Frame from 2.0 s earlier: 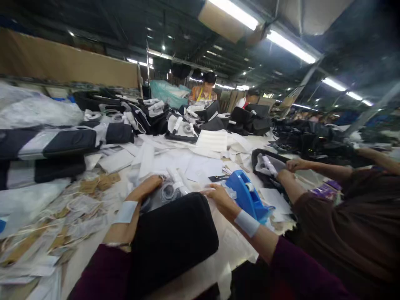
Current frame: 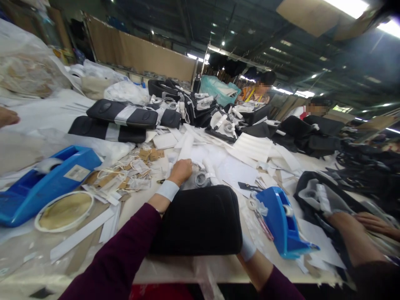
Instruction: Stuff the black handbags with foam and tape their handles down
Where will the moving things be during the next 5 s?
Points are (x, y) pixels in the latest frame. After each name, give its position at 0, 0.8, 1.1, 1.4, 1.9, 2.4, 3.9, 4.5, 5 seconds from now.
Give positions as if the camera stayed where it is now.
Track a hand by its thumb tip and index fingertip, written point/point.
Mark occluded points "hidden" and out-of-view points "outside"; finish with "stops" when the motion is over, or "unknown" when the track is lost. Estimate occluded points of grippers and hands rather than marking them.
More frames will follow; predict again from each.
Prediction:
black handbag: (196, 217) (203, 225) (197, 228) stops
translucent wrapping strip: (203, 275) outside (197, 164) (196, 168) (195, 167) (194, 163) (194, 175) (196, 191) (192, 206)
left hand: (191, 164)/(190, 166) (199, 167)/(196, 165) unknown

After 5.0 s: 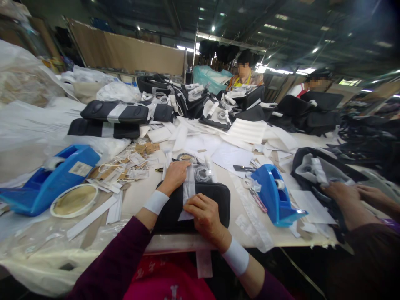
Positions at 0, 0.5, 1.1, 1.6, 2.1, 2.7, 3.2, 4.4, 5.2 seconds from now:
translucent wrapping strip: (189, 190) (189, 191) (189, 194) (190, 202) stops
translucent wrapping strip: (204, 259) (204, 259) (204, 259) (204, 259) (204, 259) (204, 259) (198, 290) (194, 263) (194, 263)
left hand: (186, 168)/(193, 165) (185, 172)/(193, 169) (197, 190)/(198, 179) (198, 193)/(198, 182) (192, 194)/(203, 187) (187, 204)/(201, 193) (195, 210)/(201, 195) (194, 210)/(198, 196) (191, 212)/(199, 199)
right hand: (192, 207)/(182, 212) (192, 214)/(181, 216) (192, 217)/(190, 207) (211, 184)/(207, 186) (210, 183)/(208, 186) (227, 263)/(211, 253) (205, 276)/(194, 280) (206, 200)/(202, 188) (203, 203)/(199, 189)

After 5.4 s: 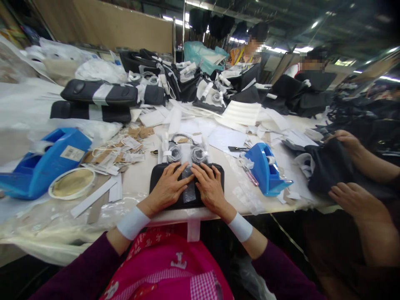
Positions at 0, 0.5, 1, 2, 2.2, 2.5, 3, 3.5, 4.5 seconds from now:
translucent wrapping strip: (188, 179) (188, 178) (188, 177) (186, 166) (184, 161) (184, 159) (185, 159) (187, 166) (192, 163)
translucent wrapping strip: (193, 227) (193, 227) (191, 237) (187, 191) (185, 189) (185, 187) (187, 187) (191, 187) (198, 187)
left hand: (185, 185)/(194, 177) (186, 190)/(195, 180) (187, 192)/(196, 180) (187, 193)/(194, 180) (183, 193)/(192, 184) (180, 191)/(187, 186) (182, 192)/(191, 182) (184, 191)/(195, 182) (190, 192)/(199, 180)
right hand: (198, 183)/(191, 170) (203, 206)/(192, 195) (199, 229)/(191, 228) (191, 175)/(190, 182) (190, 170)/(188, 175) (189, 169)/(187, 175) (190, 168)/(189, 172) (242, 157)/(237, 155) (291, 191)/(293, 196)

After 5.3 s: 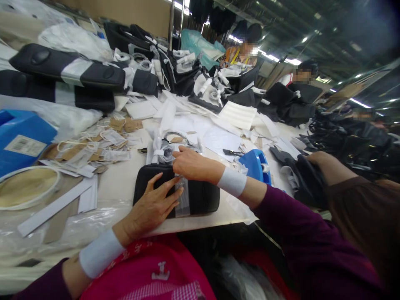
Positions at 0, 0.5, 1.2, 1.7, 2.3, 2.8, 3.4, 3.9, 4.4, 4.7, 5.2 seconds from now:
black handbag: (177, 187) (177, 187) (177, 187) (177, 187) (177, 187) (177, 187) (177, 187) (177, 187) (178, 186) (176, 195) (178, 196)
translucent wrapping strip: (181, 183) (183, 185) (183, 171) (182, 170) (182, 170) (182, 183) (183, 186) (180, 174) (180, 172) (178, 179) (181, 181)
translucent wrapping strip: (182, 203) (183, 201) (185, 198) (185, 199) (184, 199) (183, 203) (183, 201) (181, 202) (181, 199) (179, 208) (180, 212)
right hand: (178, 172)/(183, 175) (175, 165)/(177, 167) (276, 162)/(273, 158) (288, 181)/(288, 180) (257, 190)/(253, 195) (177, 172)/(181, 175) (168, 163)/(168, 163) (195, 139)/(196, 131) (209, 160)/(203, 162) (209, 169)/(206, 166) (212, 185)/(205, 177)

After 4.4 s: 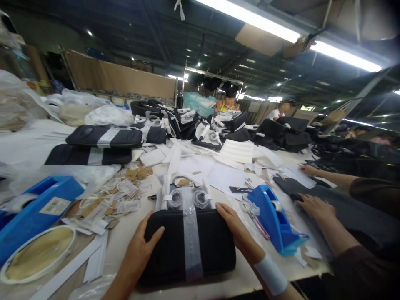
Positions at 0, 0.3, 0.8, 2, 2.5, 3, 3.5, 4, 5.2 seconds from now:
black handbag: (189, 238) (187, 251) (189, 254) (204, 232) (197, 226) (191, 220) (174, 209) (188, 224) (210, 225)
translucent wrapping strip: (190, 221) (189, 230) (192, 234) (199, 198) (192, 200) (186, 201) (184, 203) (182, 204) hidden
translucent wrapping strip: (193, 257) (191, 270) (193, 277) (193, 233) hidden hidden hidden hidden hidden
white foam strip: hidden hidden hidden hidden hidden hidden (177, 151) (218, 185) (241, 222)
left hand: (161, 225)/(152, 212) (159, 231)/(150, 219) (162, 229)/(162, 223) (224, 214)/(222, 222) unknown
right hand: (217, 205)/(212, 206) (219, 215)/(215, 211) (224, 236)/(216, 225) (228, 250)/(221, 229) unknown

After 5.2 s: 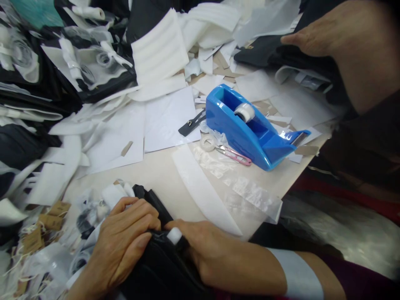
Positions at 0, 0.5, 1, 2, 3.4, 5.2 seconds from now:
black handbag: (147, 258) (147, 268) (156, 271) (156, 265) (162, 269) outside
white foam strip: (201, 190) (194, 221) (201, 263) (216, 262) (213, 279) hidden
left hand: (148, 230)/(158, 235) (135, 240)/(151, 242) (141, 231)/(154, 235) (161, 224)/(178, 222) (182, 231)/(179, 224) outside
right hand: (188, 244)/(163, 238) (184, 193)/(169, 167) (164, 241)/(146, 221) (229, 255)/(209, 266) (202, 257)/(186, 269) unknown

